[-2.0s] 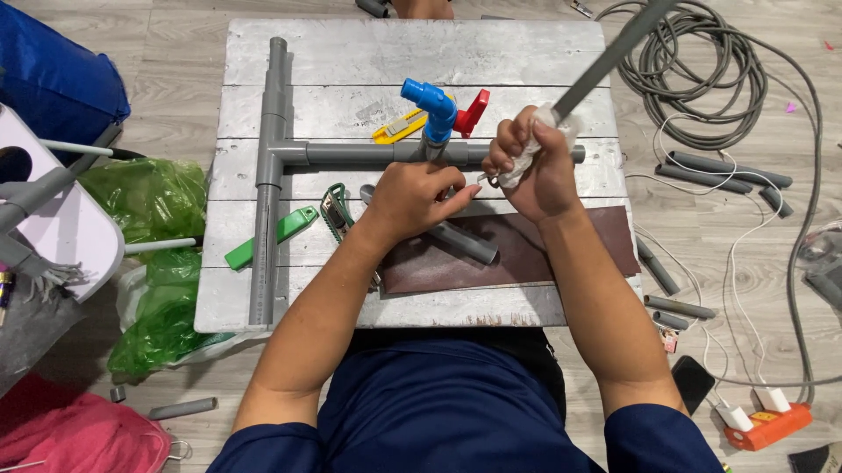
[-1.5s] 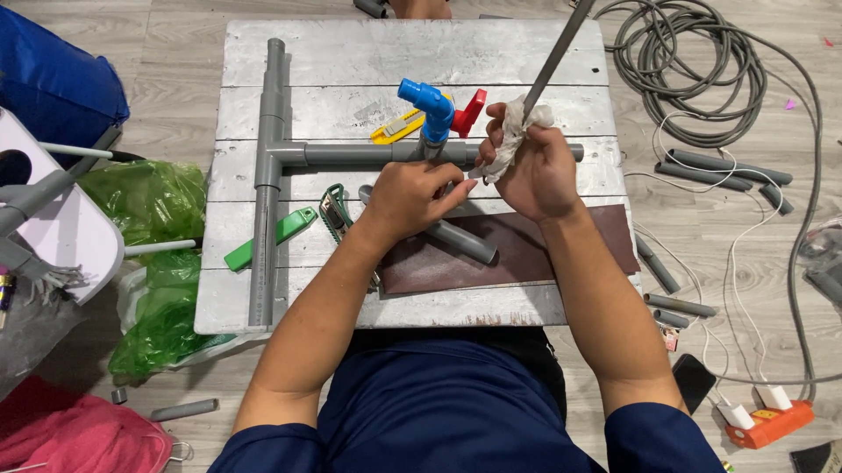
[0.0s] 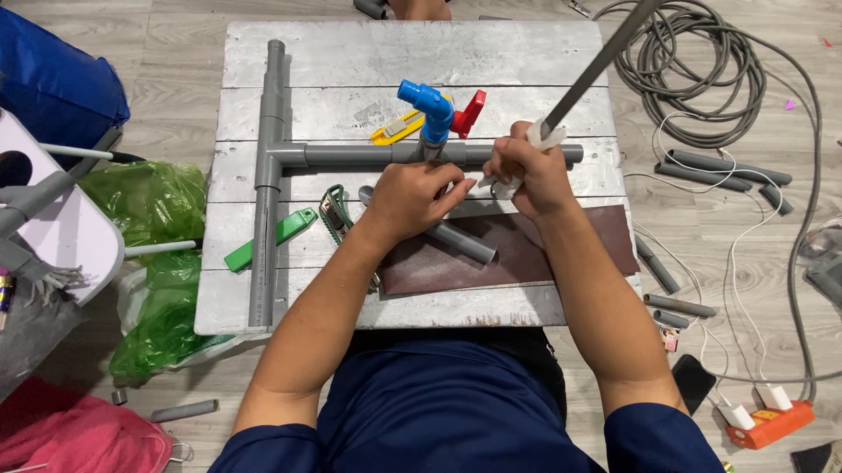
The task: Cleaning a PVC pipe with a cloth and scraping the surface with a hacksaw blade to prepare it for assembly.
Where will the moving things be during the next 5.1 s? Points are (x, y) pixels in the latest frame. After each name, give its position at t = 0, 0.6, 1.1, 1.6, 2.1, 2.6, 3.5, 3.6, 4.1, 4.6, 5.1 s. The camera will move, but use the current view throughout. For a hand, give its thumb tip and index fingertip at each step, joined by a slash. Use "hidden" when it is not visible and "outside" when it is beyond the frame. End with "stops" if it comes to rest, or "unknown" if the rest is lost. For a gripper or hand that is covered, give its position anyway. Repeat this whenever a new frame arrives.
hacksaw blade with white cloth wrap: (579, 89) (584, 95) (588, 87) (633, 94) (544, 167) (446, 223) (426, 220) stops
left hand: (470, 182)/(457, 184) (469, 181)/(458, 185) (469, 181)/(458, 185) (469, 182)/(458, 185) (469, 181)/(456, 186) (455, 165)/(447, 169) (448, 164)/(439, 162) stops
right hand: (496, 143)/(522, 161) (501, 121)/(484, 125) (495, 134)/(510, 154) (500, 143)/(529, 165) (504, 149)/(529, 174) (486, 172)/(498, 180) (504, 198)/(487, 181) stops

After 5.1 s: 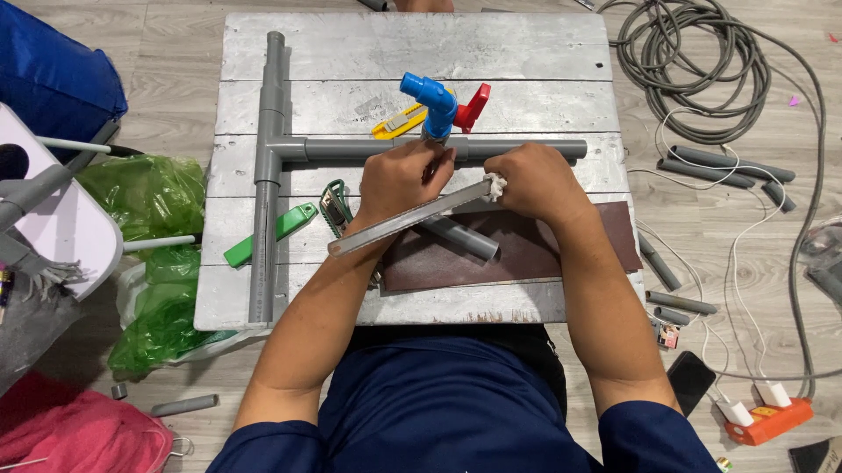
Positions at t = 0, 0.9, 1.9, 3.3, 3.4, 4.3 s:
hacksaw blade with white cloth wrap: (425, 213) (437, 139) (452, 107) (468, 109) stops
left hand: (451, 158)/(440, 161) (450, 166)/(466, 149) (463, 161)/(454, 182) (462, 167)/(456, 168) stops
right hand: (506, 193)/(490, 179) (460, 226)/(486, 229) (447, 240)/(474, 235) stops

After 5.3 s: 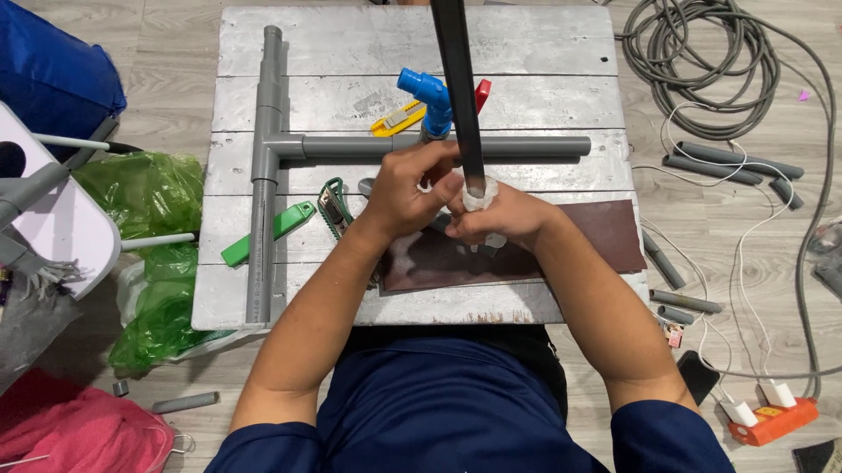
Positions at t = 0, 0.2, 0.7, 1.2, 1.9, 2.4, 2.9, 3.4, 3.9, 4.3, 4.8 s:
hacksaw blade with white cloth wrap: (463, 105) (450, 105) (432, 106) (430, 106) (633, 170) (428, 253) (402, 227) (398, 220) (398, 220) (402, 214) (417, 176)
left hand: (465, 172)/(466, 156) (469, 186)/(480, 150) (469, 171)/(489, 168) (469, 185)/(480, 185) (438, 153)/(467, 163) (441, 139)/(451, 167) (446, 135)/(443, 171) (436, 133)/(437, 163) (436, 134)/(437, 163) (436, 132)/(434, 167) (433, 129)/(422, 175)
right hand: (450, 234)/(467, 227) (445, 238)/(468, 232) (445, 242)/(466, 236) (442, 241)/(469, 233) (454, 185)/(494, 207) (459, 177)/(485, 197) (470, 182)/(481, 183) (463, 184)/(469, 173) (461, 183)/(471, 174) (465, 180)/(474, 173) (479, 152)/(494, 170)

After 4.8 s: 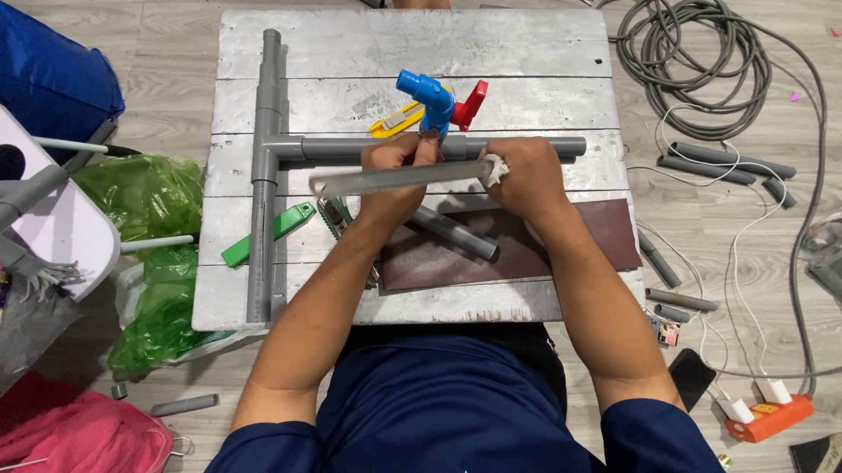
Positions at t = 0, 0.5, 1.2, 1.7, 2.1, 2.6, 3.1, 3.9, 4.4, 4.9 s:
hacksaw blade with white cloth wrap: (416, 176) (418, 129) (428, 164) (445, 163) (419, 209) (416, 178) (422, 179) (434, 185) (431, 185) (426, 182)
left hand: (432, 129)/(421, 175) (431, 132)/(427, 170) (433, 134)/(425, 171) (418, 130)/(429, 154) (408, 154)/(417, 180) (404, 156)/(412, 172) (405, 157)/(413, 173) (408, 163)/(416, 179) stops
right hand: (476, 153)/(492, 169) (494, 155)/(502, 164) (477, 155)/(493, 172) (474, 155)/(498, 172) (476, 152)/(492, 174) (492, 141)/(501, 156) (485, 144)/(498, 162) (480, 159)/(494, 165) (486, 150)/(498, 162) (490, 143)/(501, 160)

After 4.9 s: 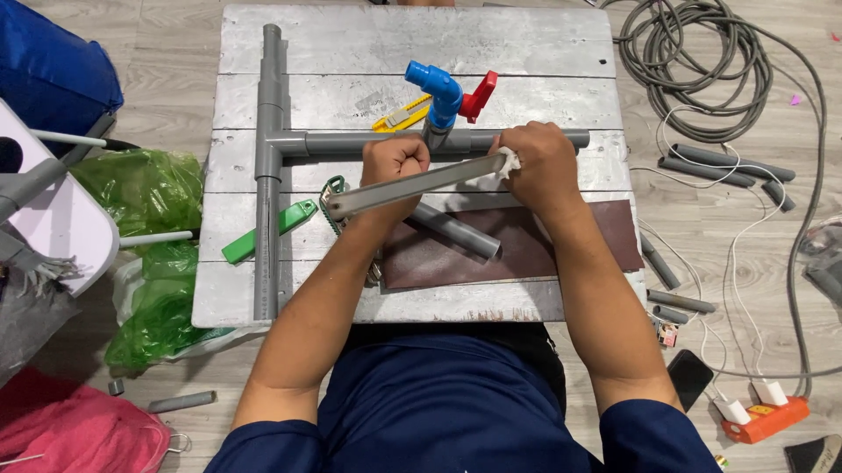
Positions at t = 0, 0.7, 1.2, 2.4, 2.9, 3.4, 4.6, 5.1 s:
right hand: (495, 143)/(505, 161) (503, 146)/(507, 159) (500, 148)/(503, 158) (485, 146)/(499, 161) (489, 153)/(494, 163) (505, 154)/(497, 156) stops

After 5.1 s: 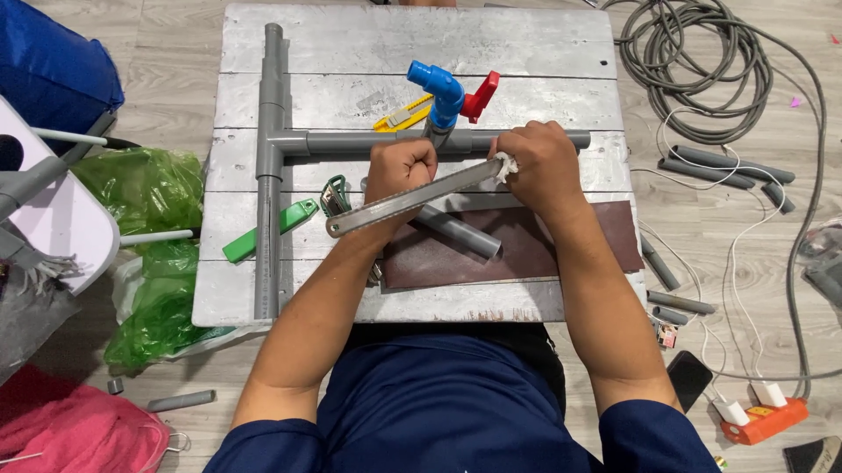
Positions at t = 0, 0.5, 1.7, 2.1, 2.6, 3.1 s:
hacksaw blade with white cloth wrap: (429, 192) (429, 192) (414, 205) (550, 116) (609, 72) (595, 64)
left hand: (418, 167)/(423, 183) (420, 164)/(425, 181) (421, 169)/(429, 184) (428, 166)/(435, 186) (417, 158)/(430, 168) (406, 140)/(406, 113)
right hand: (504, 155)/(500, 159) (502, 157)/(496, 158) (465, 162)/(479, 177) (489, 138)/(501, 130) (512, 121)/(516, 112) (504, 125)/(507, 117)

